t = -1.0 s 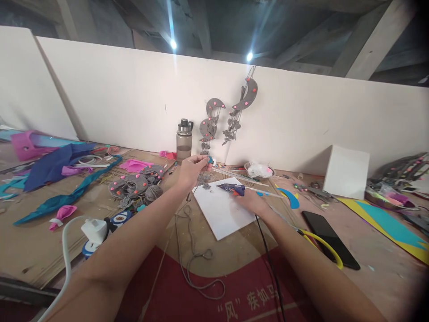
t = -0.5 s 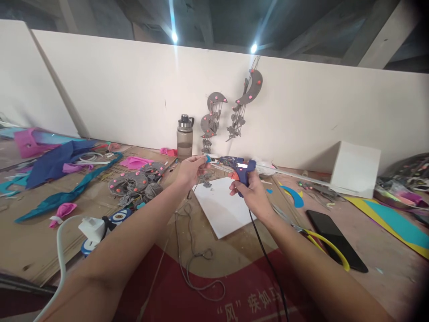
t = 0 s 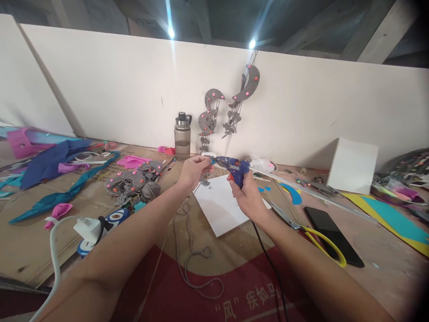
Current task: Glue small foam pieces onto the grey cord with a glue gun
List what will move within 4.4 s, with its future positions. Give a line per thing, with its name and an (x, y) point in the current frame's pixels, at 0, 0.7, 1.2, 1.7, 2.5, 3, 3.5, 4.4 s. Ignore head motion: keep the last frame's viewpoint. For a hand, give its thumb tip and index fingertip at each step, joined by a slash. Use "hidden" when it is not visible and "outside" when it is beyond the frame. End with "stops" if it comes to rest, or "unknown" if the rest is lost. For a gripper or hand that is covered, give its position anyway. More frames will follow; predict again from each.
blue hot glue gun: (235, 167) (234, 168) (234, 168) (241, 170) (237, 179) (234, 187) stops
small blue foam piece: (212, 161) (213, 162) (212, 161) (205, 156) (225, 170) (228, 170) (231, 172) (230, 174)
left hand: (214, 160)/(211, 162) (215, 160)/(211, 163) (215, 160)/(211, 163) (207, 156)/(204, 158) (221, 169)/(224, 168) (228, 170)/(228, 169) (230, 172)/(229, 170) (230, 172)/(229, 173)
right hand: (232, 180)/(233, 175) (231, 181)/(233, 174) (231, 181)/(232, 176) (239, 182)/(239, 183) (228, 173)/(232, 173) (232, 173)/(234, 175) (233, 173)/(232, 176) (233, 174)/(235, 182)

